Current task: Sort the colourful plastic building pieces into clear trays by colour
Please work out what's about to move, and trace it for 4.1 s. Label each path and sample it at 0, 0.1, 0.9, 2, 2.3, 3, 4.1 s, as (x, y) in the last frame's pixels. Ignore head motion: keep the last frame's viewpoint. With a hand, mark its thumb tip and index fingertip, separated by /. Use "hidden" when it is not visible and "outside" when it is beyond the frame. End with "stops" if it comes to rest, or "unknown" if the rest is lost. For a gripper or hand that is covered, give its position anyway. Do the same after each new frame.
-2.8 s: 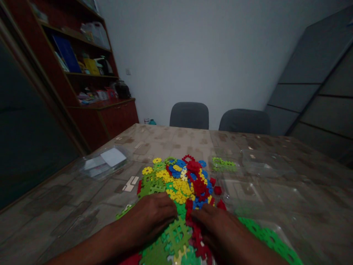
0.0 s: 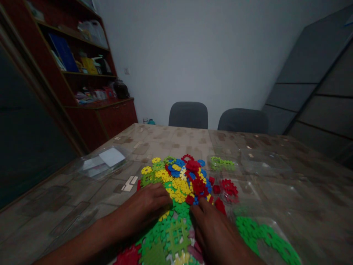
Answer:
small red block: (190, 199) (190, 200) hidden (246, 193) stops
left hand: (170, 208)/(170, 214) (169, 206)/(171, 212) (149, 200)/(163, 180) (151, 192)/(150, 193) (143, 196)/(144, 193) (151, 198)/(145, 198) (199, 152)/(200, 153)

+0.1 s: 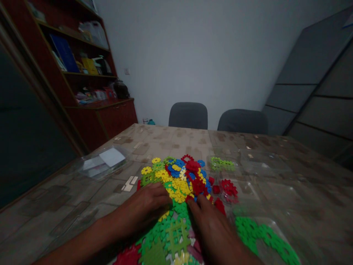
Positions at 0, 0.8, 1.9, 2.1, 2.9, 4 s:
small red block: (190, 199) hidden (245, 193) stops
left hand: (169, 206)/(171, 212) (149, 200)/(163, 180) (151, 192)/(150, 193) (143, 196)/(144, 193) (151, 197)/(145, 198) (199, 153)/(200, 153)

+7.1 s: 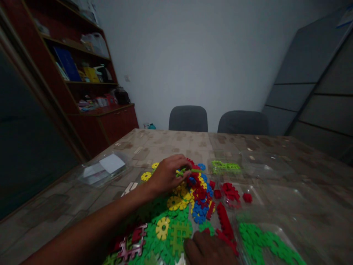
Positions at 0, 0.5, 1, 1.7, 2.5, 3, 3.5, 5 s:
lime green lattice piece: (188, 172) (227, 166) stops
left hand: (189, 171)/(191, 172) (224, 166)/(227, 155) (180, 173)/(186, 173) (158, 203)/(166, 187) (158, 244)/(169, 220) outside/(169, 220) unknown

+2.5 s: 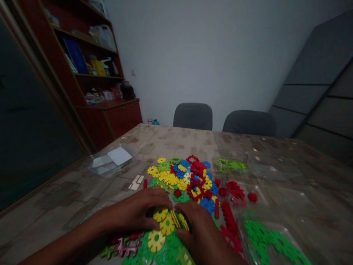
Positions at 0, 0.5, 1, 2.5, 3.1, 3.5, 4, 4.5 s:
pair of yellow snowflake discs: hidden hidden hidden (187, 236) (187, 236) (187, 236) (185, 237) (184, 226)
left hand: (165, 234)/(175, 213) outside/(176, 212) unknown
right hand: (185, 235)/(173, 208) (190, 232)/(178, 224) (197, 250)/(181, 218) (190, 246)/(184, 225) (190, 246)/(183, 230) (199, 237)/(188, 235) (192, 260)/(182, 230) (198, 235)/(188, 234)

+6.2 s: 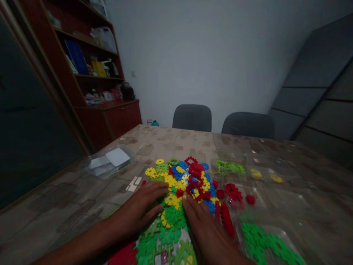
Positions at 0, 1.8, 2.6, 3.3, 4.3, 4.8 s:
bunch of yellow snowflake discs: hidden (183, 221) (180, 212) (175, 209) (279, 160) (267, 170)
left hand: (161, 207)/(170, 195) (167, 205)/(169, 210) (164, 206)/(175, 196) (164, 209)/(175, 192) (165, 212)/(177, 201) (160, 206)/(172, 194)
right hand: (195, 235)/(180, 202) (189, 229)/(184, 230) (193, 229)/(183, 218) (183, 222)/(174, 208) (276, 158)/(285, 172) (263, 173)/(254, 170)

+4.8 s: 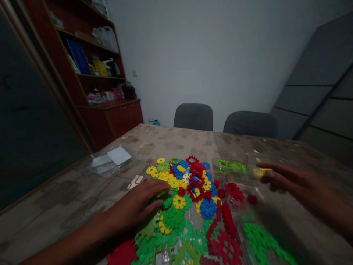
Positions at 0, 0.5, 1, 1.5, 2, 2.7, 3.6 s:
yellow snowflake disc: (179, 202) (179, 202) (178, 201) (177, 211) (194, 192) (195, 186) (192, 195)
left hand: (161, 204)/(173, 192) (161, 211)/(172, 199) (138, 233)/(163, 210) (157, 206)/(168, 199) (157, 211)/(171, 201) stops
right hand: (266, 172)/(256, 169) (184, 249)/(176, 234) (183, 222)/(172, 202) (186, 215)/(177, 218) (200, 203)/(196, 213) (202, 194)/(196, 200) (198, 208)/(195, 207)

